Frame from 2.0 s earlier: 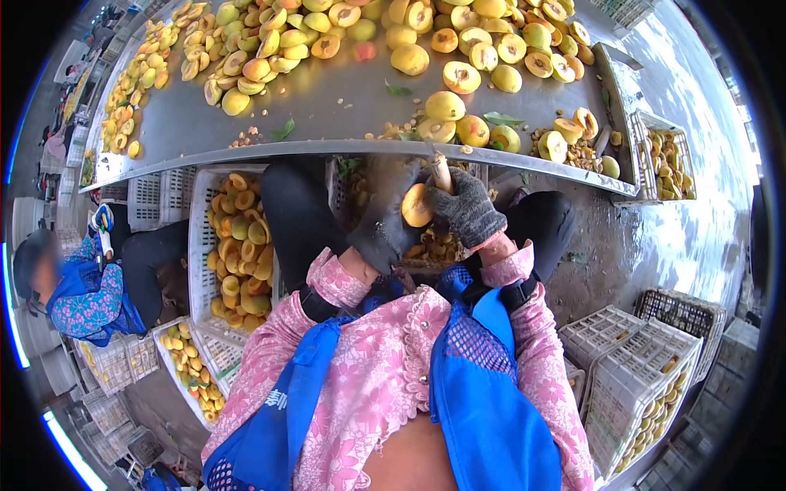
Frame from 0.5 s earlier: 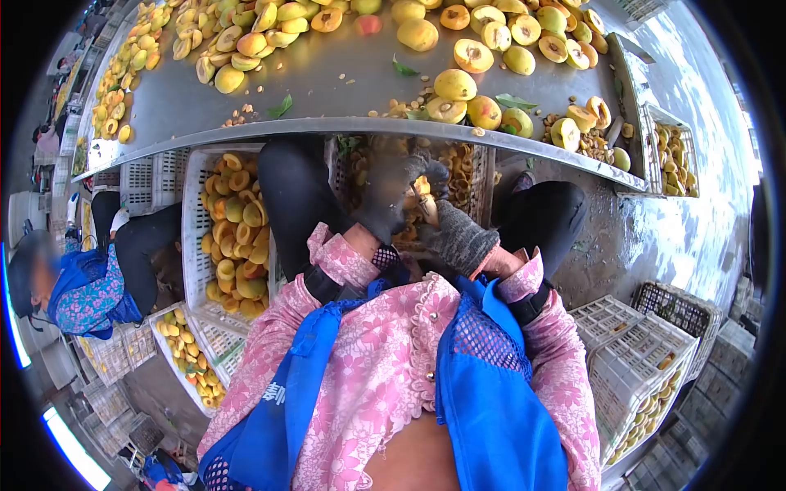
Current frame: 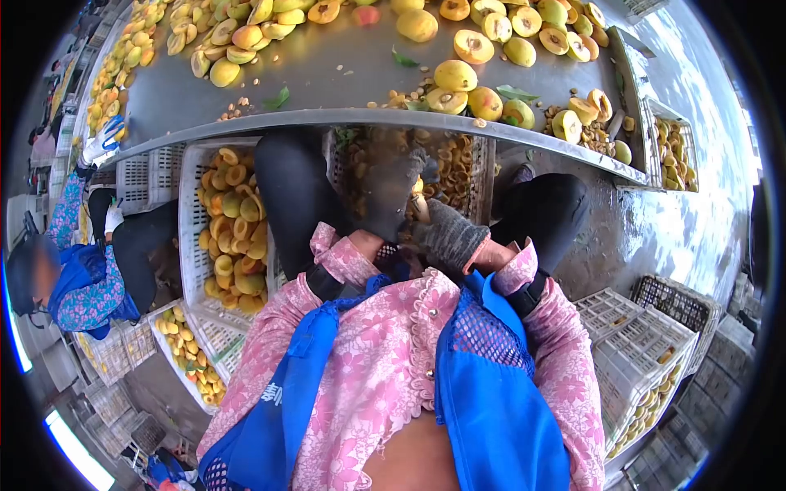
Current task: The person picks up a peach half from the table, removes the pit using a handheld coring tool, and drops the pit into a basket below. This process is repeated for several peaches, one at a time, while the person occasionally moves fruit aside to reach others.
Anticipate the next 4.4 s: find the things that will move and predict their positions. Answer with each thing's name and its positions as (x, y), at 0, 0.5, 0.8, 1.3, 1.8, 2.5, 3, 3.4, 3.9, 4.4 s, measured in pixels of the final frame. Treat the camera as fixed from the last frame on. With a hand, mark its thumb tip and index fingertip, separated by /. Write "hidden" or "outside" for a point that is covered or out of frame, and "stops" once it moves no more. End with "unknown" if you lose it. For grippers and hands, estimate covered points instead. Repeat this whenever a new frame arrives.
wooden-handled coring tool: (420, 204) (427, 214) (427, 215) (419, 208) (422, 213) (432, 210) (444, 198) (449, 195) (446, 194) (454, 183)
yellow peach half: (416, 185) (422, 201) (423, 202) (419, 191) (425, 194) (411, 182) (325, 164) (226, 164) hidden hidden
yellow peach half: (454, 76) (454, 76) (454, 76) (454, 76) (454, 76) (454, 76) (454, 76) (454, 76) (429, 85) (398, 98)
left hand: (416, 163)/(426, 158) (432, 185)/(441, 189) (426, 179)/(439, 181) (416, 167)/(424, 160) (424, 168)/(437, 175) (412, 163)/(416, 162) (345, 167)/(345, 145) (238, 160)/(231, 146) (480, 80)/(460, 61) (392, 65)/(424, 71)
right hand: (411, 231)/(413, 218) (419, 248)/(413, 241) (415, 242)/(412, 229) (414, 248)/(411, 234) (420, 256)/(413, 242) (431, 231)/(423, 228) (439, 217)/(442, 221) (440, 217)/(447, 216) (439, 210)/(446, 206) (445, 207)/(448, 197)

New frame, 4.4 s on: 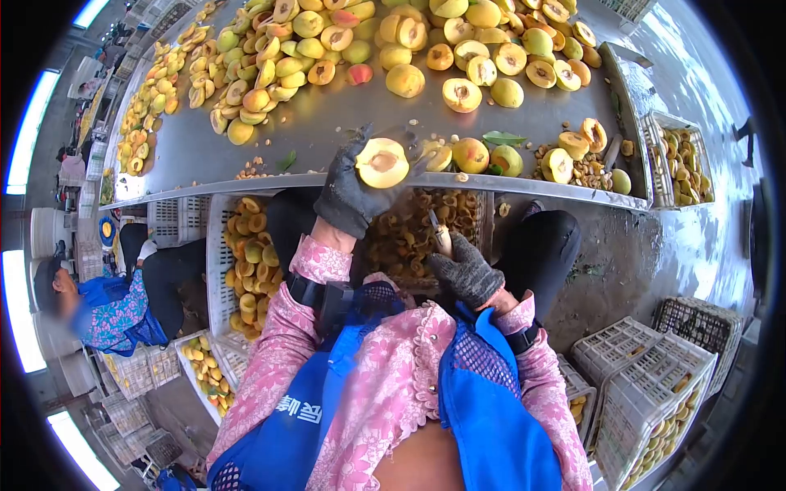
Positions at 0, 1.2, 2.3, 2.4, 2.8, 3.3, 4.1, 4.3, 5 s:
wooden-handled coring tool: (441, 236) (417, 223) (403, 235) (403, 234) (399, 237) (397, 237) (397, 240) (410, 238) (439, 235)
yellow peach half: (382, 162) (408, 211) (401, 215) (400, 214) (404, 213) (396, 214) (404, 215) (373, 215) hidden
left hand: (368, 136)/(401, 135) (397, 192)/(403, 179) (391, 209)/(399, 202) (392, 211)/(399, 201) (395, 209)/(392, 195) (383, 198)/(394, 200) (395, 205)/(399, 203) (368, 200)/(375, 190) (403, 89)/(398, 75)
right hand: (431, 259)/(437, 249) (404, 249)/(415, 230) (404, 278)/(397, 266) (402, 281)/(398, 267) (392, 279)/(393, 263) (388, 263)/(384, 258) (400, 261)/(391, 259) (413, 262)/(405, 265) (432, 252)/(433, 256)

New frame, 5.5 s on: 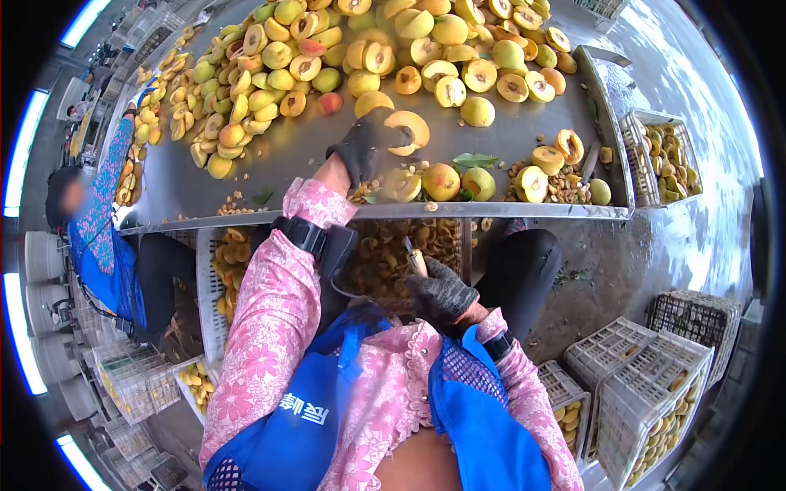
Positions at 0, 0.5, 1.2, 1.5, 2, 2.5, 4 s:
wooden-handled coring tool: (416, 261) (392, 248) (384, 249) (380, 257) (378, 272) (364, 271) (395, 266)
yellow peach half with red center: (407, 131) (358, 227) (360, 241) (356, 248) (367, 258) (364, 249) hidden
left hand: (406, 135)/(411, 117) (373, 236)/(373, 203) (341, 216)/(367, 198) (356, 233)/(370, 231) (378, 256)/(382, 238) (362, 239)/(374, 234) (215, 246)/(209, 240)
right hand: (410, 280)/(410, 277) (388, 276)/(391, 253) (376, 274)/(383, 259) (374, 285)/(379, 266) (376, 297)/(379, 277) (363, 300)/(362, 297) (397, 288)/(402, 275)

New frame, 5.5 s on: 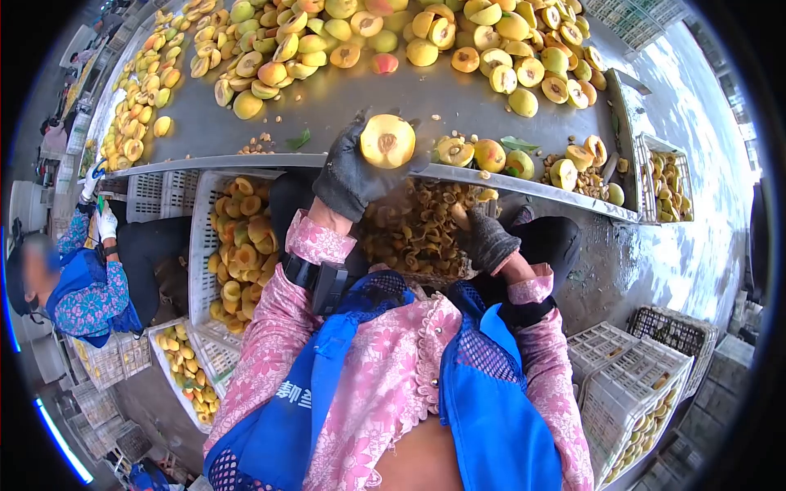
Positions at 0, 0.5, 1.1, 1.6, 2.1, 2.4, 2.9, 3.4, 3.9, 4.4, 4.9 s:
wooden-handled coring tool: (461, 216) (445, 192) (421, 227) (418, 224) (413, 222) (408, 225) (406, 235) (407, 239) (406, 244) (403, 238) (401, 234)
yellow peach half: (387, 141) (414, 194) (390, 200) (392, 207) (395, 206) (397, 205) (400, 214) (401, 219) (403, 223) (399, 216) (396, 216)
left hand: (383, 125)/(407, 120) (415, 199)/(418, 171) (405, 201)/(399, 173) (406, 211)/(407, 189) (383, 191)/(395, 172) (395, 198)/(400, 181) (402, 209)/(408, 203) (402, 215)/(404, 200) (402, 219)/(410, 204) (404, 215)/(406, 197) (396, 197)/(401, 202)
right hand: (457, 234)/(464, 219) (420, 216)/(430, 198) (417, 251)/(428, 236) (416, 255)/(415, 244) (406, 248)/(418, 238) (401, 247)/(412, 236) (399, 273)/(399, 257) (402, 270)/(405, 254) (398, 271)/(404, 249) (402, 274)/(397, 257) (395, 262)/(397, 260)

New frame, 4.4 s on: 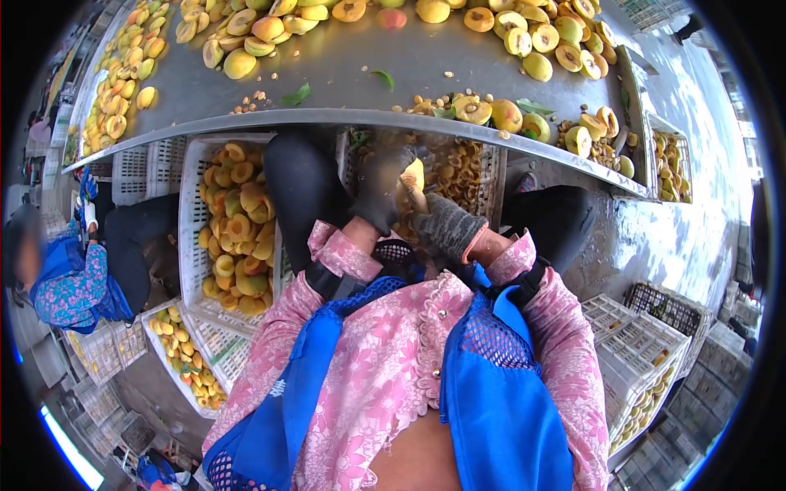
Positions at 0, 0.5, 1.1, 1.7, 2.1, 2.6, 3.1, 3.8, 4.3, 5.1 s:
wooden-handled coring tool: (418, 200) (416, 194) (409, 189) (436, 172) (462, 187) (489, 203) (504, 148) (489, 151) (460, 188) (440, 190)
yellow peach half: (413, 176) (408, 176) (409, 164) (316, 166) hidden hidden hidden hidden hidden hidden
greenish-yellow peach half: (472, 110) (472, 110) (472, 110) (472, 110) (472, 110) (486, 104) (484, 157) (455, 160) (435, 162) (430, 165)
left hand: (419, 174)/(422, 154) (411, 155)/(415, 160) (398, 160)/(398, 148) (293, 140)/(315, 121) (237, 157)/(228, 147) (489, 114)/(481, 98) (472, 156)/(480, 139) (454, 148)/(463, 134) (441, 146)/(453, 133) (420, 142)/(435, 138)
right hand: (416, 239)/(411, 220) (410, 225)/(411, 223) (404, 207)/(404, 210) (427, 196)/(437, 181) (438, 236)/(438, 227) (479, 217)/(483, 212) (477, 170)/(487, 140) (468, 171)/(461, 152) (455, 211)/(461, 191) (430, 212)/(438, 197)

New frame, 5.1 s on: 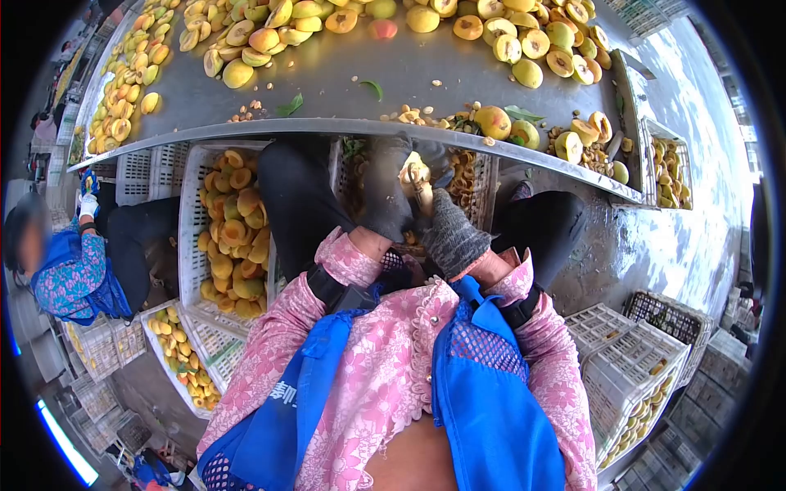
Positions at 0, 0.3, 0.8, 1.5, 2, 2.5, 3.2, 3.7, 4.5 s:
wooden-handled coring tool: (424, 196) (422, 205) (414, 215) (407, 203) (407, 181) (445, 182) (488, 184) (504, 188) (485, 157)
greenish-yellow peach half: (413, 172) (417, 183) (408, 195) (398, 182) hidden hidden hidden hidden hidden
red-blushed peach half: (493, 122) (493, 122) (493, 122) (493, 122) (493, 122) (493, 122) (501, 119) (477, 102) (442, 167)
left hand: (402, 149)/(419, 146) (431, 185)/(439, 171) (420, 191)/(428, 188) (404, 162)/(418, 172) (386, 147)/(408, 151) (231, 172)/(232, 167) (516, 138)/(507, 109) (484, 117)/(481, 90) (445, 146)/(460, 135)
right hand: (413, 219)/(422, 203) (415, 233)/(419, 216) (412, 240)/(410, 236) (400, 231)/(402, 226) (404, 207)/(397, 211) (423, 231)/(427, 225) (488, 210)/(486, 188) (494, 205)/(498, 199) (469, 179)/(463, 158)

